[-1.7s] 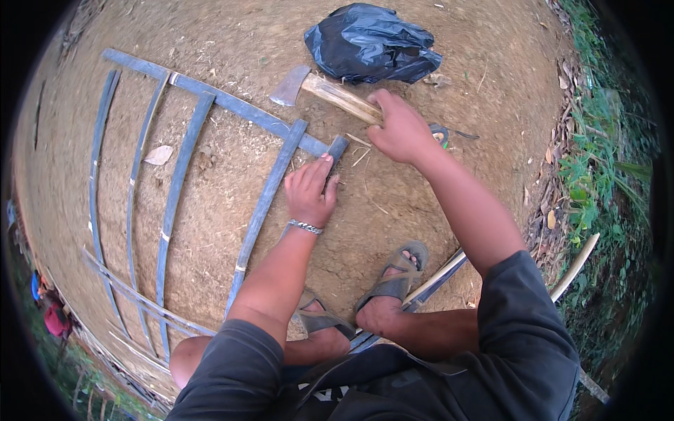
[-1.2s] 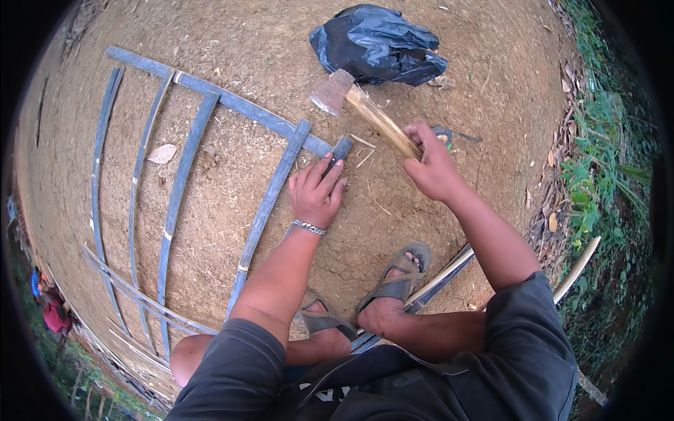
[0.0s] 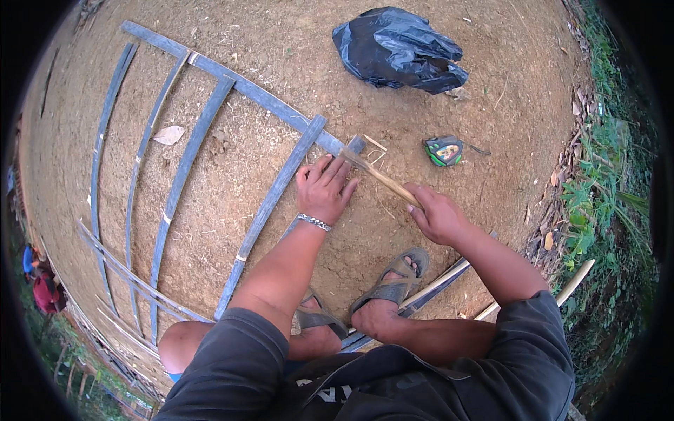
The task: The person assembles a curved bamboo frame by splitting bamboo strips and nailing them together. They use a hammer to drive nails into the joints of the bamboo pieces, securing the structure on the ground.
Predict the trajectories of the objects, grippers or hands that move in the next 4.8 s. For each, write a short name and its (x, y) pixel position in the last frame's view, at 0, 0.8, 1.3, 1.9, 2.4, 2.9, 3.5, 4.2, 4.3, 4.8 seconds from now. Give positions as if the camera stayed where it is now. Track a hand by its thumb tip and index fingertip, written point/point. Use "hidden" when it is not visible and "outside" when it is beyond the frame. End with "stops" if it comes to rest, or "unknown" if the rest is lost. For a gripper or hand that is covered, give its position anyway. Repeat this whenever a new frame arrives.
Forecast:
hatchet with wooden handle: (377, 175) (394, 172) (378, 170) (377, 169) (374, 168) (379, 173) (374, 177) (437, 191) (394, 181) (379, 187)
left hand: (354, 179)/(346, 164) (335, 172)/(332, 163) stops
right hand: (410, 208)/(405, 184) (408, 204)/(407, 181) (398, 211)/(394, 198) (399, 209)/(394, 200) (398, 209)/(393, 201) (410, 205)/(408, 182) (406, 206)/(402, 182) (415, 206)/(413, 182) (411, 204)/(410, 184) (408, 205)/(411, 193)

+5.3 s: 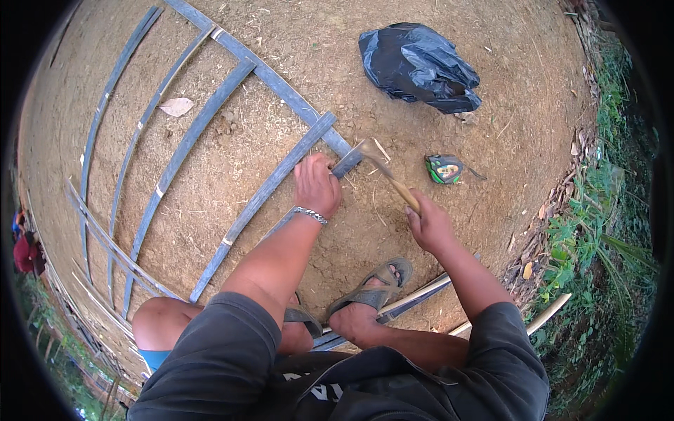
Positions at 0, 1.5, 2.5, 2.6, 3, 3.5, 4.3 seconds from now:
hatchet with wooden handle: (392, 177) (426, 219) stops
long blue-grey bamboo slat: (251, 208) (234, 234) (274, 207) stops
left hand: (327, 175)/(329, 163) (274, 198)/(264, 175) (284, 208)/(282, 195) (284, 208)/(281, 195) stops
right hand: (406, 216)/(409, 196) (330, 113)/(332, 103) (360, 135)/(355, 124) (361, 133)/(356, 122) (361, 138)/(356, 130) stops

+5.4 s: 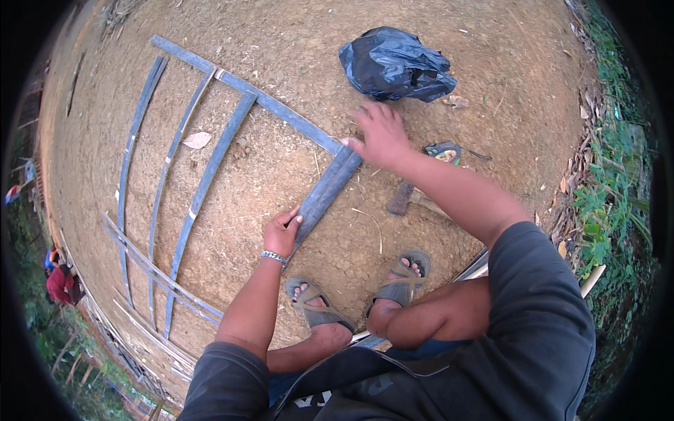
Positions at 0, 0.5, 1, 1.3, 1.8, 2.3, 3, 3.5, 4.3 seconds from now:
long blue-grey bamboo slat: (295, 218) (303, 216) (289, 238) stops
black plastic bag: (395, 65) (395, 65) (395, 65) (389, 65) (379, 66) (385, 66) (393, 66) stops
left hand: (300, 219)/(297, 208) (316, 209)/(300, 186) (361, 194)/(329, 161) unknown
right hand: (350, 144)/(351, 112) (344, 153)/(347, 116) (347, 153)/(350, 115) (438, 63)/(431, 53) (407, 75)/(399, 72) (409, 72)/(404, 66) (461, 67)/(461, 60) (464, 140)/(462, 134) (436, 134)/(437, 130)

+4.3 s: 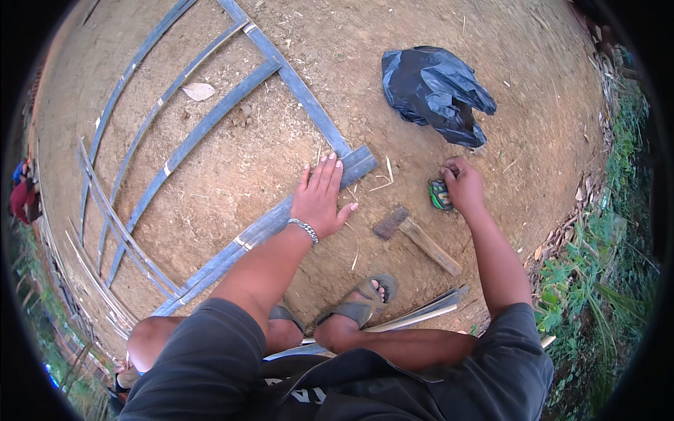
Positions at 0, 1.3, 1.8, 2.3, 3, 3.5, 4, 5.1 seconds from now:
pair of blue-grey bamboo slats: (102, 124) (102, 124) (102, 124) (102, 124) (102, 124) (102, 124) (140, 102) (141, 104)
thin bamboo slat: (137, 142) (137, 142) (137, 142) (137, 142) (137, 142) (137, 142) (151, 130) (143, 83)
right hand: (444, 170)/(446, 165) (445, 228)/(446, 223) (308, 393)/(311, 387) outside (352, 354)/(367, 341) (179, 166)/(214, 161) (222, 31)/(242, 27) (213, 21)/(220, 12)

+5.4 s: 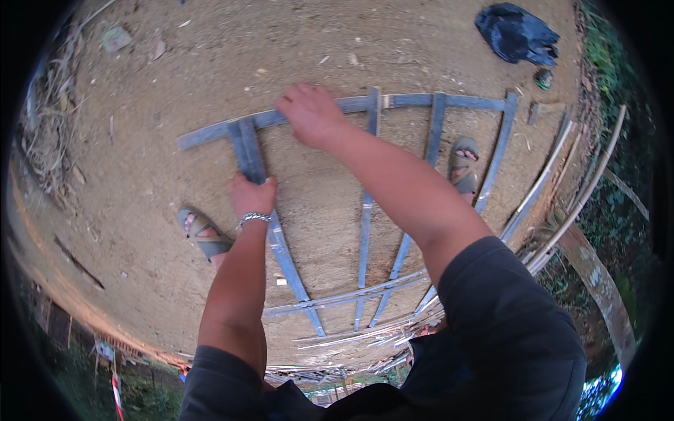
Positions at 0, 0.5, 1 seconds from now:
left hand: (269, 179)/(241, 175) (251, 169)/(245, 177) (248, 167)/(245, 172)
right hand: (298, 120)/(283, 106) (322, 159)/(323, 128) (364, 145)/(374, 112)

